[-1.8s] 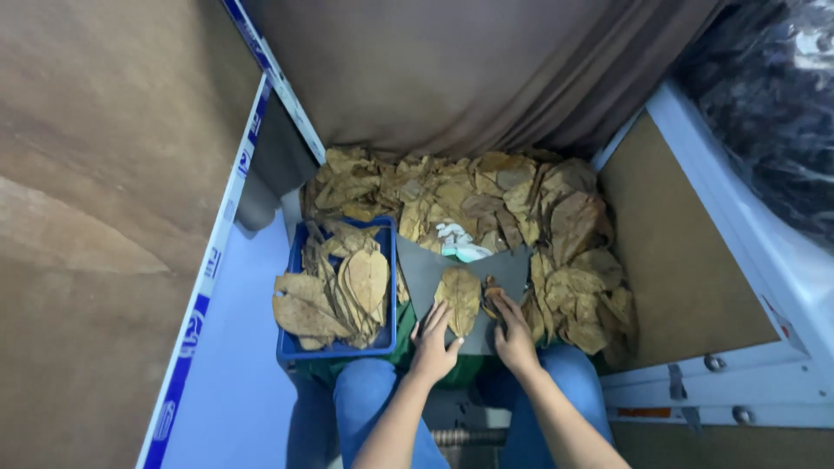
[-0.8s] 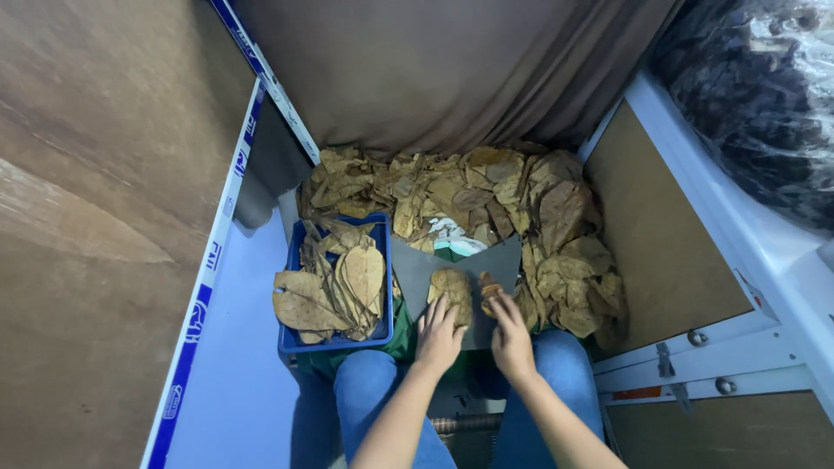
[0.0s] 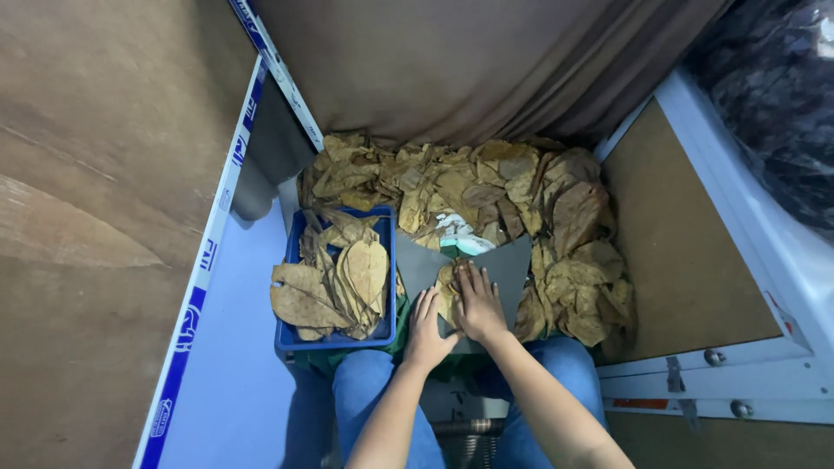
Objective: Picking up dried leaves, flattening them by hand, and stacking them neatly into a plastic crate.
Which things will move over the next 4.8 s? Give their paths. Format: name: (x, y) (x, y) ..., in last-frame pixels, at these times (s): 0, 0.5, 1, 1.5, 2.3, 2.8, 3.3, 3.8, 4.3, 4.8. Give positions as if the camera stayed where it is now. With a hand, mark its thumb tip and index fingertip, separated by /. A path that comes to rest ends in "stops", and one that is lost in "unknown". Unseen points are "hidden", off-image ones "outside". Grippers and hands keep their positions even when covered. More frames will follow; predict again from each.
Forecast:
small crumpled brown rag: (463, 270) (449, 320) (445, 269) (449, 287) (425, 274) (447, 303) (442, 286) (437, 270) (450, 305) (437, 265)
left hand: (460, 335)/(441, 296) (451, 342)/(437, 298) (451, 338)/(438, 293) (457, 337)/(435, 293) (453, 332)/(427, 290) (456, 334)/(434, 305) (441, 330)/(422, 289) (458, 335)/(436, 301) (447, 329)/(433, 291) (456, 334)/(435, 293)
right hand: (457, 297)/(460, 268) (449, 345)/(449, 315) (436, 301)/(442, 272) (465, 319)/(450, 291) (436, 308)/(429, 282) (467, 326)/(446, 308) (438, 322)/(431, 290) (456, 300)/(439, 269) (442, 332)/(446, 302) (439, 297)/(431, 268)

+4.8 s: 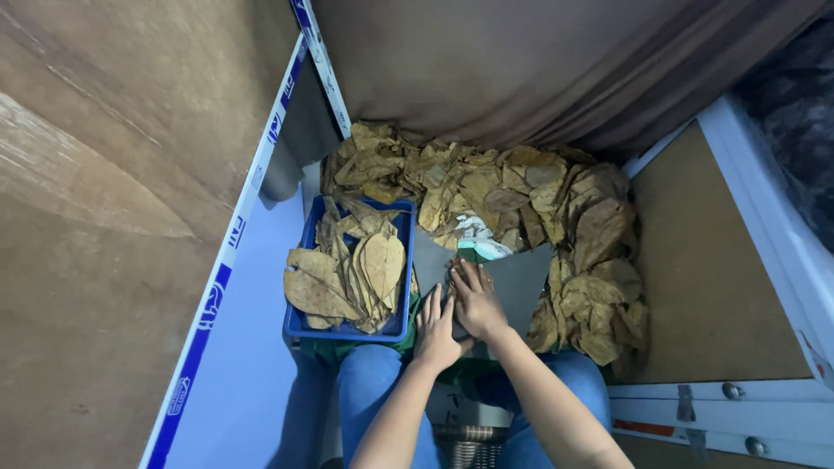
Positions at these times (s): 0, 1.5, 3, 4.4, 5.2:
small crumpled brown rag: (459, 268) (465, 303) (449, 277) (458, 269) (459, 272)
right hand: (458, 301)/(452, 271) (458, 331)/(459, 306) (456, 318)/(445, 286) (462, 296)/(450, 273) (451, 311)/(459, 280)

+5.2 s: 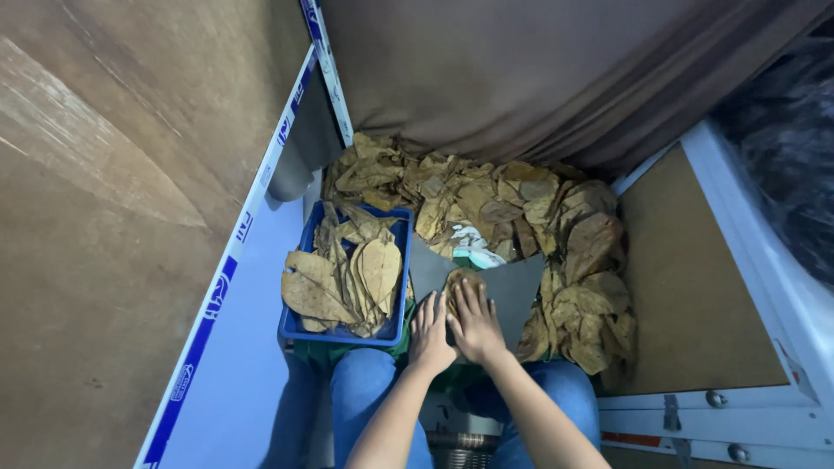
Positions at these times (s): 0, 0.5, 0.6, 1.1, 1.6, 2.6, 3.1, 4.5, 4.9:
small crumpled brown rag: (455, 278) (455, 280) (458, 301) (467, 291) (475, 282) (478, 281) (472, 319) hidden (479, 281)
left hand: (459, 346)/(444, 296) (466, 345)/(446, 304) (462, 347)/(447, 305) (456, 345)/(446, 298) (474, 340)/(451, 303) (474, 338)/(454, 299) (460, 347)/(452, 299) (462, 341)/(452, 301) (475, 337)/(456, 301)
right hand: (447, 316)/(455, 286) (467, 315)/(455, 281) (470, 329)/(456, 297) (452, 316)/(462, 290) (472, 305)/(471, 278) (479, 308)/(477, 276) (456, 347)/(467, 317) (458, 323)/(472, 296) (475, 305)/(479, 272)

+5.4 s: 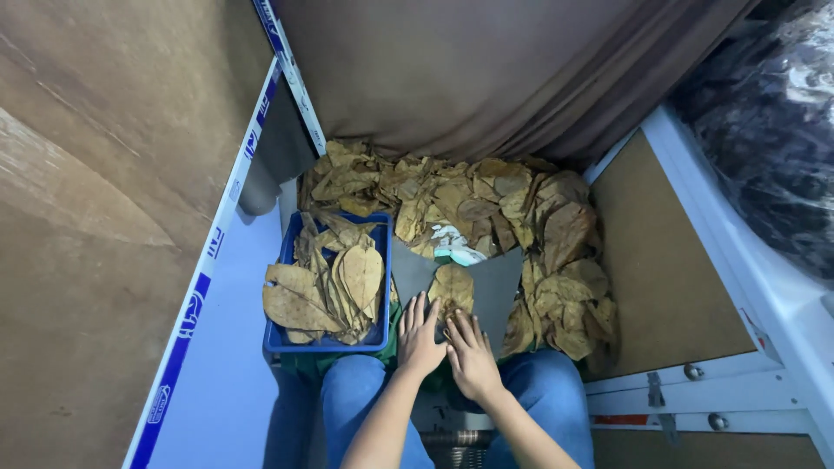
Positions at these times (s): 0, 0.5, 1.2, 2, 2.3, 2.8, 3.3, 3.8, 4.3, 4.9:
small crumpled brown rag: (453, 318) (454, 314) (454, 309) (457, 279) (457, 316) (458, 310) (458, 304) (462, 294) (465, 285) (457, 277)
right hand: (449, 348)/(447, 320) (447, 309)/(449, 276) (448, 342)/(451, 313) (468, 306)/(457, 282) (451, 344)/(452, 319) (448, 297)/(462, 273) (467, 328)/(456, 302) (448, 309)/(463, 284) (473, 313)/(464, 280) (438, 318)/(447, 291)

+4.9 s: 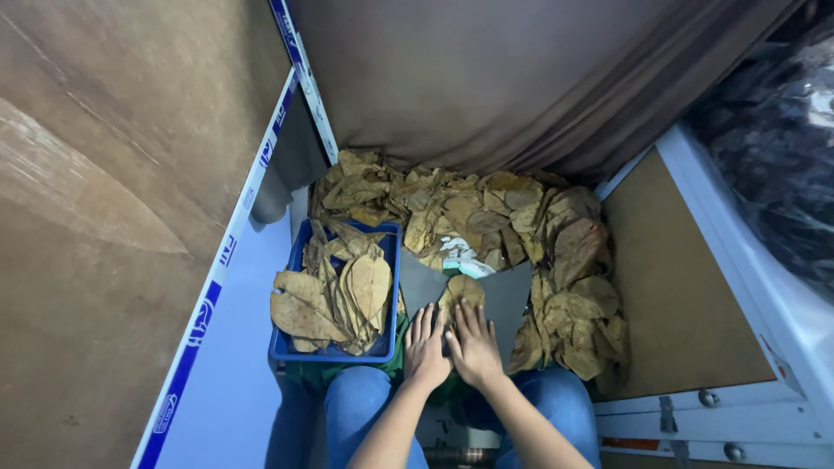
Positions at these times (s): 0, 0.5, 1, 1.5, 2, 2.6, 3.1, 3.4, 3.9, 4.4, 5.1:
small crumpled brown rag: (466, 290) (459, 282) (460, 320) (461, 279) (459, 328) (447, 286) (449, 319) (447, 316) (437, 283) (501, 299) (512, 312)
left hand: (448, 345)/(443, 307) (463, 345)/(445, 309) (447, 346)/(442, 309) (464, 344)/(445, 307) (454, 350)/(440, 309) (458, 344)/(435, 304) (447, 353)/(440, 313) (449, 345)/(434, 306) (454, 349)/(433, 306) (447, 339)/(434, 310) (460, 336)/(448, 326)
right hand: (446, 331)/(456, 304) (451, 309)/(459, 280) (448, 343)/(459, 315) (451, 297)/(460, 275) (453, 354)/(455, 325) (437, 314)/(440, 284) (456, 346)/(448, 315) (443, 343)/(446, 312) (442, 319)/(436, 284) (500, 329)/(503, 293) (453, 322)/(436, 307)

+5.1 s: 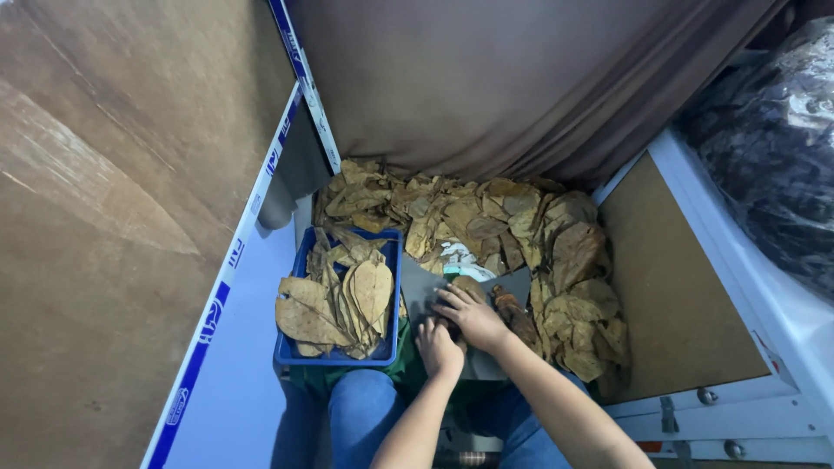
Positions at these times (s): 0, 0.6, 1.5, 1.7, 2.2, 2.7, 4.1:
oval dried tan leaf: (465, 301) (464, 318) (462, 314) (457, 312) (465, 317) (462, 313) (461, 308)
small crumpled brown rag: (512, 313) (505, 304) (469, 316) (468, 294) (463, 336) (474, 300) (459, 297)
left hand: (462, 337)/(449, 328) (479, 359)/(478, 346) (457, 346)/(454, 323) (459, 359)/(452, 328) (459, 354)/(456, 327) (464, 357)/(455, 318) (463, 358)/(454, 320)
right hand: (454, 324)/(437, 309) (496, 329)/(502, 302) (456, 337)/(464, 311) (458, 318)/(466, 292) (466, 361)/(463, 333) (459, 325)/(471, 299) (454, 322)/(459, 294)

